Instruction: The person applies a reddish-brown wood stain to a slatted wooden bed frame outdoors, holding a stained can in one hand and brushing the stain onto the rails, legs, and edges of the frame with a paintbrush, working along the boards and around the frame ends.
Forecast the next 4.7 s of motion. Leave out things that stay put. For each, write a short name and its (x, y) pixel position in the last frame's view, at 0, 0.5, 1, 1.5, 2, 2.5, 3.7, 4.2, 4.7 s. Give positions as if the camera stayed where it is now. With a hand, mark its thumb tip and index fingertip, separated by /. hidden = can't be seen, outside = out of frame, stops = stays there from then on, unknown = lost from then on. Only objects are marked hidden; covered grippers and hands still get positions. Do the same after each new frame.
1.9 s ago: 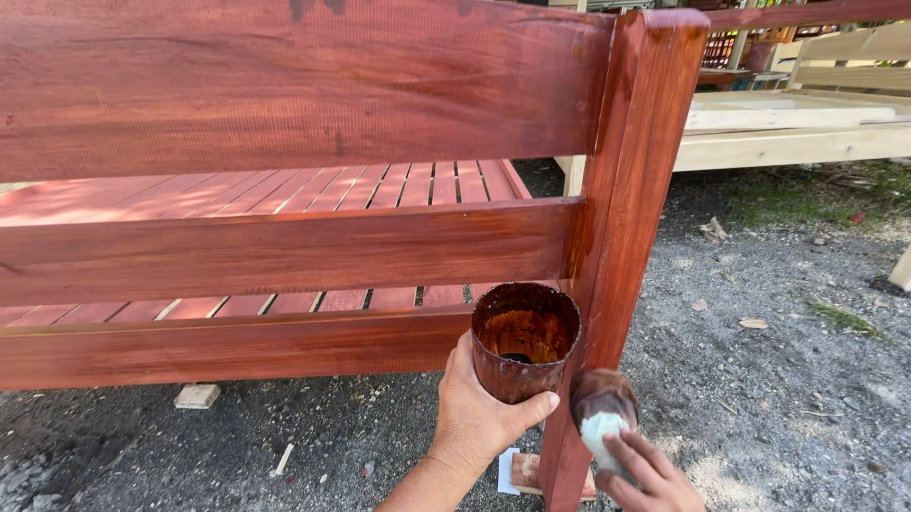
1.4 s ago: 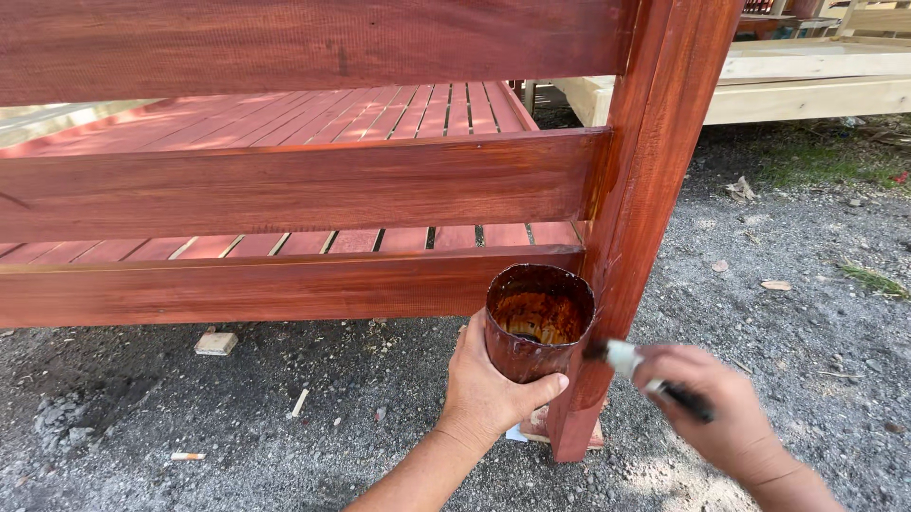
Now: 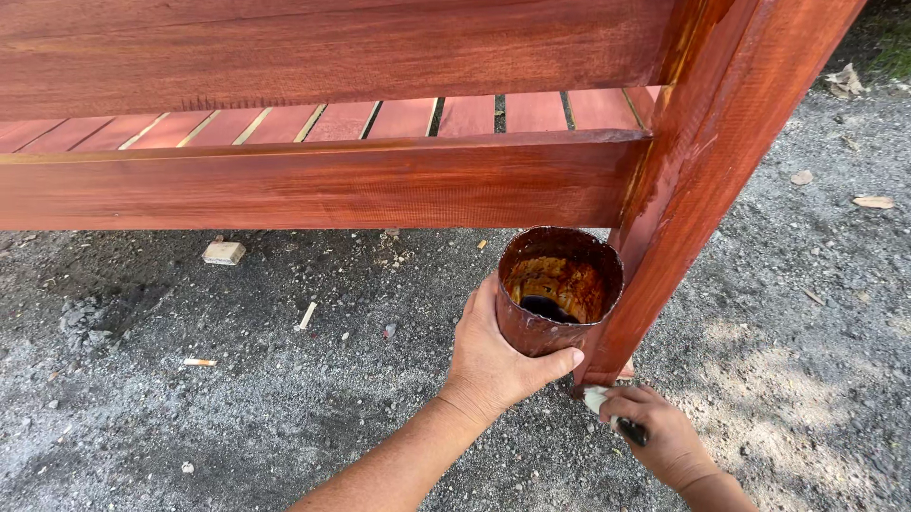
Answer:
stained metal can: (558, 290) (555, 294) (574, 286) (547, 297) (566, 294) (553, 282) (559, 228) (543, 197) (552, 184)
white and black paintbrush: (609, 410) (605, 414) (716, 351) (599, 412) (606, 423) (680, 353) (685, 315) (738, 228) (674, 325)
left hand: (578, 358)/(511, 271) (574, 362)/(506, 274) (593, 356)/(526, 266) (568, 358)/(505, 276) (586, 360)/(520, 272) (576, 350)/(514, 264) (587, 299)/(517, 208) (578, 266)/(504, 179) (581, 259)/(505, 166)
right hand: (613, 422)/(598, 405) (613, 433)/(597, 417) (705, 380)/(698, 356) (615, 429)/(592, 416) (622, 444)/(602, 431) (692, 383)/(674, 359) (705, 352)/(682, 329) (740, 291)/(723, 269) (687, 355)/(679, 342)

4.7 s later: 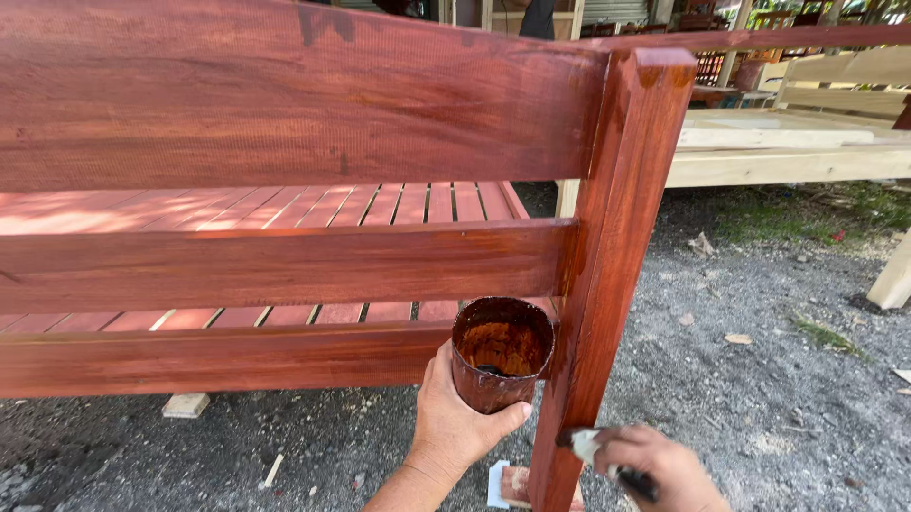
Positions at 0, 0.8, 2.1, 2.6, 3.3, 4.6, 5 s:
stained metal can: (501, 354) (509, 304) (507, 247) (515, 264) (518, 301) (529, 341) (527, 368)
white and black paintbrush: (604, 455) (653, 323) (701, 37) (678, 219) (673, 201) (619, 185) (553, 218)
left hand: (525, 408)/(469, 340) (534, 355)/(476, 285) (530, 299)/(471, 232) (526, 315)/(488, 242) (509, 355)/(499, 268) (513, 391)/(515, 315) (509, 421)/(505, 335)
right hand: (617, 481)/(609, 470) (660, 372)/(647, 353) (708, 75)/(706, 51) (675, 236)/(675, 210) (648, 210)/(675, 191) (608, 245)/(578, 217) (555, 246)/(548, 224)

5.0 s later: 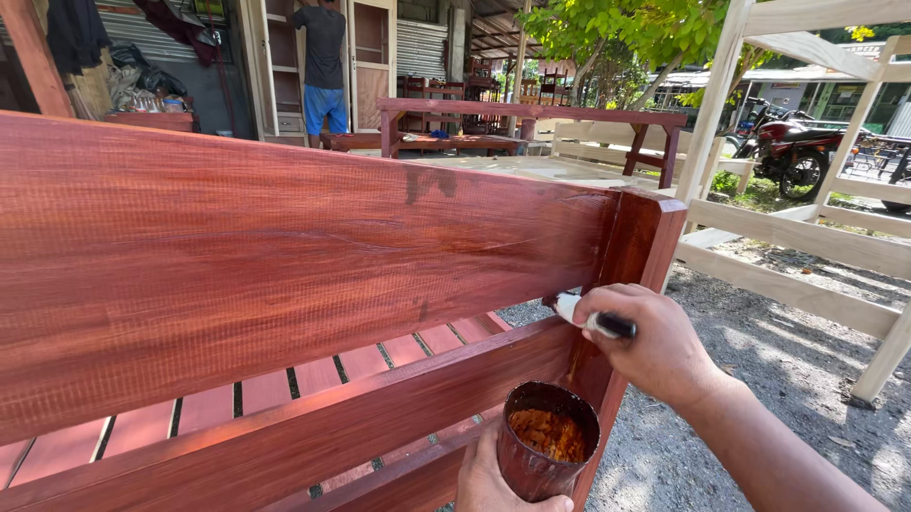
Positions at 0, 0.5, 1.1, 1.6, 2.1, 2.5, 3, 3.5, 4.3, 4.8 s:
stained metal can: (548, 439) (532, 447) (524, 458) (509, 480) (500, 491) (498, 499) hidden hidden hidden hidden
white and black paintbrush: (584, 313) (614, 385) (653, 311) (573, 414) (553, 429) (581, 428) (558, 442) (568, 438) (560, 428) (600, 418)
left hand: (561, 498)/(505, 412) (546, 503)/(491, 415) outside/(483, 434) outside/(469, 446) outside/(467, 463) outside/(465, 470) unknown
right hand: (589, 336)/(583, 319) (607, 414)/(611, 404) (635, 339)/(645, 329) (565, 427)/(578, 423) (544, 443)/(562, 438) (565, 441)/(580, 438) (547, 446)/(565, 445) (560, 445)/(576, 440) (541, 448)/(556, 440) (591, 433)/(599, 422)

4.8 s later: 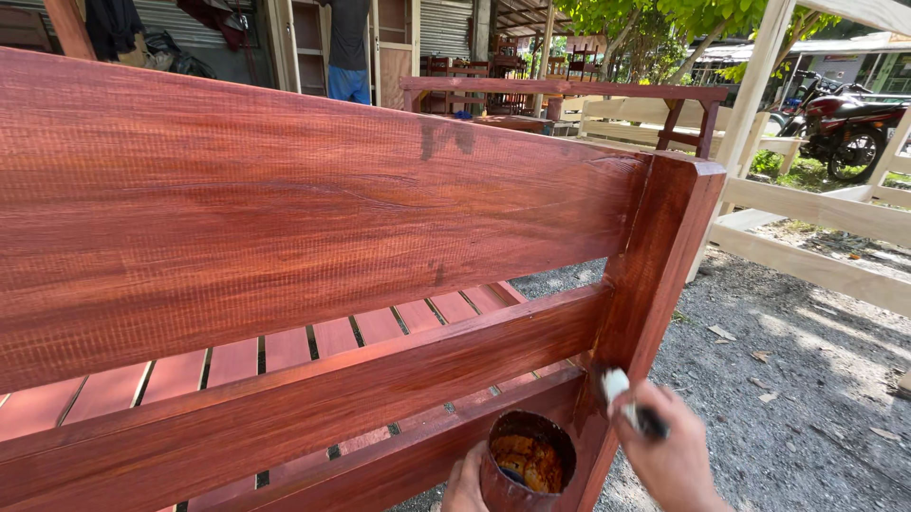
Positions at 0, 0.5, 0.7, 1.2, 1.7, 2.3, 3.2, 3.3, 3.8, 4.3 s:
stained metal can: hidden hidden hidden (537, 476) (538, 497) outside (547, 498) (538, 500) (517, 504) outside
white and black paintbrush: (623, 395) (767, 101) (717, 198) (621, 447) (651, 434) outside (638, 422) (623, 457) (641, 422) (574, 478)
right hand: (613, 410)/(621, 399) (732, 120)/(755, 109) (694, 212)/(710, 212) (611, 475)/(614, 467) (641, 460)/(649, 444) outside (627, 445)/(634, 432) (612, 482)/(616, 467) (626, 450)/(633, 439) (585, 511)/(570, 509)

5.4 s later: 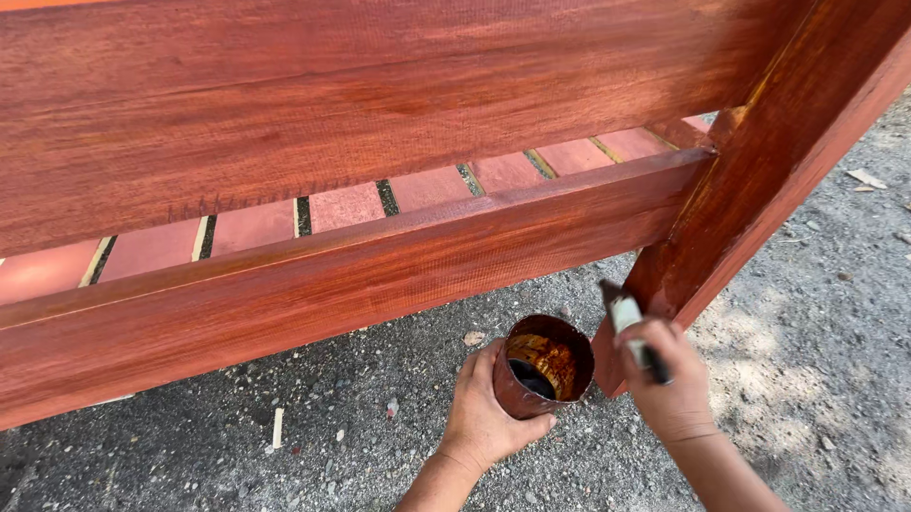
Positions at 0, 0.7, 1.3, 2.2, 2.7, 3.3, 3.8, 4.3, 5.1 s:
stained metal can: (544, 366) (523, 360) (534, 361) (524, 361) (523, 363) (535, 364) (553, 353) (527, 351) (525, 356)
white and black paintbrush: (631, 327) (591, 356) (669, 324) (602, 371) (574, 363) (642, 348) (812, 179) (625, 354) (614, 373)
left hand: (551, 422)/(499, 340) (532, 412)/(483, 337) (540, 417)/(488, 335) (531, 413)/(483, 339) (530, 416)/(480, 344) (541, 419)/(490, 336) (562, 412)/(510, 323) (536, 408)/(488, 328) (535, 412)/(484, 332)
right hand: (621, 350)/(627, 339) (582, 371)/(582, 362) (654, 340)/(667, 328) (597, 394)/(598, 379) (567, 392)/(566, 375) (636, 364)/(637, 352) (791, 242)/(787, 223) (616, 391)/(597, 374) (610, 397)/(600, 379)

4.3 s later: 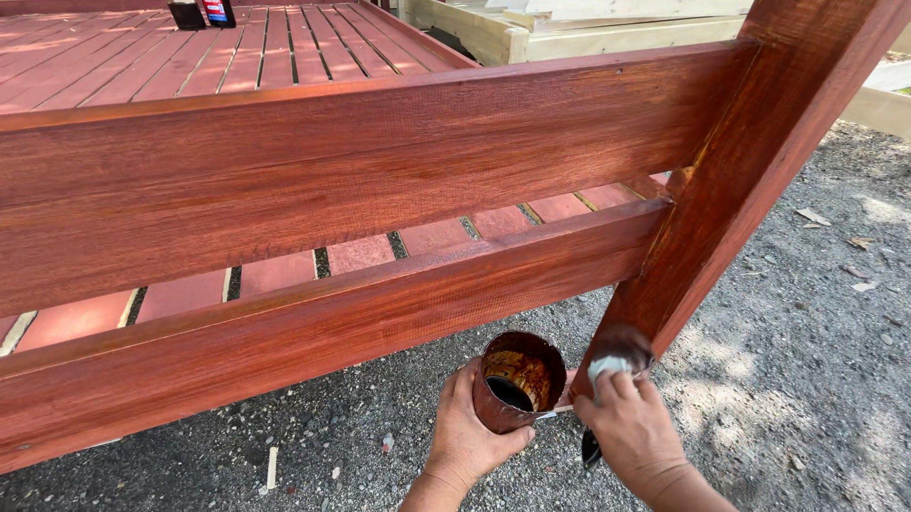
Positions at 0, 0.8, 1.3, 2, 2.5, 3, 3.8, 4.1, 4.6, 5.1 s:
stained metal can: (520, 380) (518, 385) (517, 385) (510, 379) (524, 379) (523, 378) (516, 389) (538, 399) (547, 374) (578, 348)
white and black paintbrush: (609, 381) (600, 400) (573, 420) (590, 414) (633, 358) (616, 357) (569, 418) (593, 400) (637, 317) (758, 110)
left hand: (530, 434)/(482, 359) (529, 438)/(478, 363) (526, 435)/(475, 362) (523, 431)/(470, 358) (537, 432)/(484, 353) (534, 430)/(483, 354) (525, 437)/(475, 368) (543, 446)/(492, 372) (546, 406)/(497, 354) (545, 352)/(529, 328)
right hand: (603, 417)/(585, 401) (597, 423)/(588, 406) (578, 450)/(551, 427) (588, 460)/(580, 462) (627, 401)/(607, 391) (612, 390)/(608, 375) (567, 441)/(561, 422) (588, 414)/(582, 376) (627, 331)/(623, 305) (753, 117)/(739, 114)

